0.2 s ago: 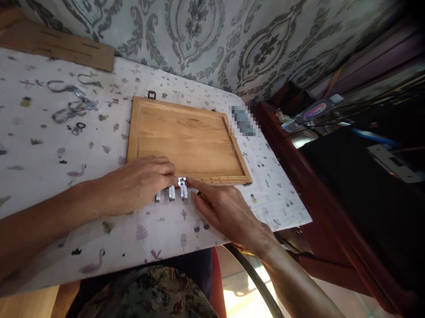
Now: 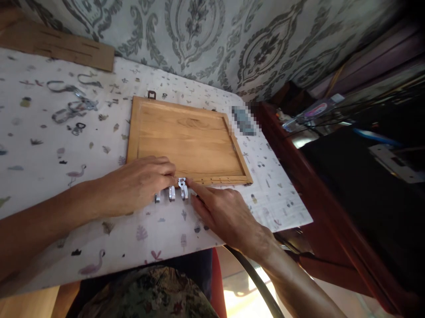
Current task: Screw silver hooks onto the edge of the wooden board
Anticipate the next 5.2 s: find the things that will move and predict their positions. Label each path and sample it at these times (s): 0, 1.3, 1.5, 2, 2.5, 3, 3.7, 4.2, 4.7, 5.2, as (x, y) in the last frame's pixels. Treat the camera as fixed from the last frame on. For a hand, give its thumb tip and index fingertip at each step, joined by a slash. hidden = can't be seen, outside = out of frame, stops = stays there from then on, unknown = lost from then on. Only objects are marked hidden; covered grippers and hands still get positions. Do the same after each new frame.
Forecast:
left hand: (161, 177)/(171, 191) (157, 176)/(173, 190) (150, 173)/(176, 181) (152, 172)/(173, 183) (157, 172)/(176, 185) (169, 178)/(171, 182) (172, 196)/(165, 189) (172, 196)/(169, 184) (175, 196)/(174, 189) (174, 195)/(173, 189)
right hand: (194, 196)/(187, 180) (209, 205)/(183, 183) (208, 205)/(184, 180) (205, 204)/(182, 178) (203, 203)/(182, 176) stops

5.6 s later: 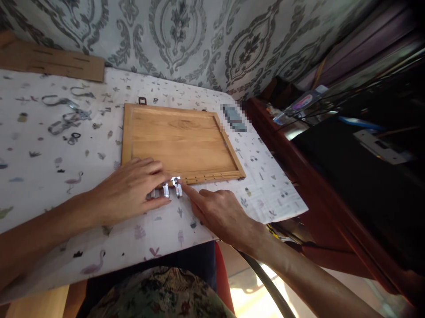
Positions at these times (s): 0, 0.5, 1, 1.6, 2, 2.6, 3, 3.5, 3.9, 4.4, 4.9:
silver four-hook rack: (164, 187) (164, 186) (164, 186) (158, 184) (159, 184) (159, 185) (159, 185) (157, 183) (157, 183) (158, 186) (162, 190)
left hand: (169, 195)/(168, 185) (170, 197)/(163, 187) (168, 197)/(161, 189) (126, 135)/(135, 137) (75, 106)/(90, 109) (89, 113)/(101, 120) (88, 122)/(97, 132) (88, 126)/(88, 128) (127, 147)/(125, 148) (170, 167)/(174, 174) (174, 175)/(172, 181)

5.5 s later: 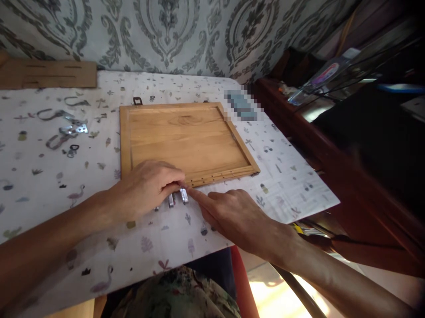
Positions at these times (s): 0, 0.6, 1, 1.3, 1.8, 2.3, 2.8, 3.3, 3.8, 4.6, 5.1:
yellow and black screwdriver: hidden hidden hidden hidden hidden hidden hidden hidden (219, 174) (205, 169) (199, 167)
left hand: (178, 184)/(179, 193) (180, 185)/(177, 194) (178, 186)/(177, 195) (176, 184)/(182, 192) (177, 185)/(186, 193) (170, 172)/(179, 179) (157, 181)/(176, 192) (155, 184)/(172, 194) (160, 187)/(168, 198) (157, 187)/(171, 196) (156, 187)/(171, 197)
right hand: (210, 205)/(182, 182) (210, 206)/(182, 182) (209, 206)/(184, 184) (206, 205)/(183, 184) (207, 203)/(183, 183) (207, 204)/(184, 186) (207, 205)/(184, 184) (206, 200)/(187, 186) (228, 157)/(213, 147) (206, 156)/(194, 144) (203, 162)/(185, 137)

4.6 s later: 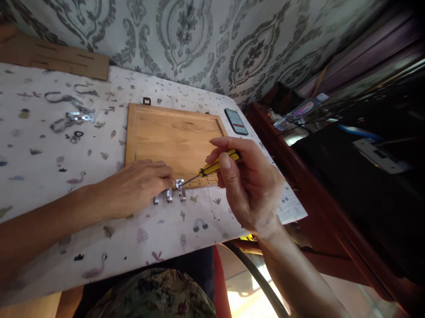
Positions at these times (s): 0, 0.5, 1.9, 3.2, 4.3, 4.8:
yellow and black screwdriver: (214, 167) (211, 163) (210, 169) (219, 163) (213, 146) (207, 162)
right hand: (216, 156)/(207, 145) (215, 160)/(204, 138) (211, 168)/(214, 157) (227, 160)/(207, 146) (216, 157)/(209, 144) (219, 161)/(207, 145)

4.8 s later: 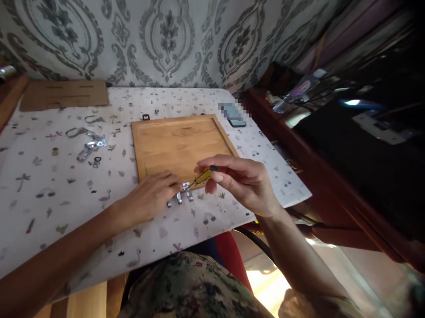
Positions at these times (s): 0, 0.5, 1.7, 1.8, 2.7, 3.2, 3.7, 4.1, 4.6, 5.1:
right hand: (209, 177)/(199, 165) (205, 181)/(197, 166) (205, 188)/(205, 176) (203, 187)/(205, 176) (207, 184)/(203, 170) (207, 184)/(200, 168) (201, 190)/(194, 175) (202, 187)/(202, 179) (205, 175)/(204, 172) (203, 177)/(204, 173)

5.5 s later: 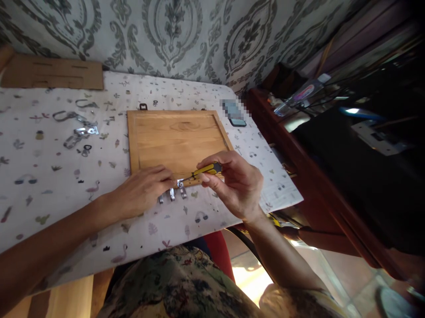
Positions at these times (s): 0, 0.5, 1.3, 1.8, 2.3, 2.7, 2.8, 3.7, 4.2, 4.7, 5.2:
yellow and black screwdriver: (202, 171) (204, 168) (200, 172) (199, 169) (198, 167) (198, 165) (198, 165) (195, 165) (196, 166) stops
right hand: (195, 176)/(202, 170) (197, 169)/(205, 165) (192, 179)/(199, 174) (196, 176)/(193, 163) (194, 174)/(196, 162) (195, 173)/(194, 158) (195, 173)/(193, 158) (190, 173)/(189, 160) (191, 176)/(190, 162) (186, 175)/(205, 168) (191, 173)/(191, 167)

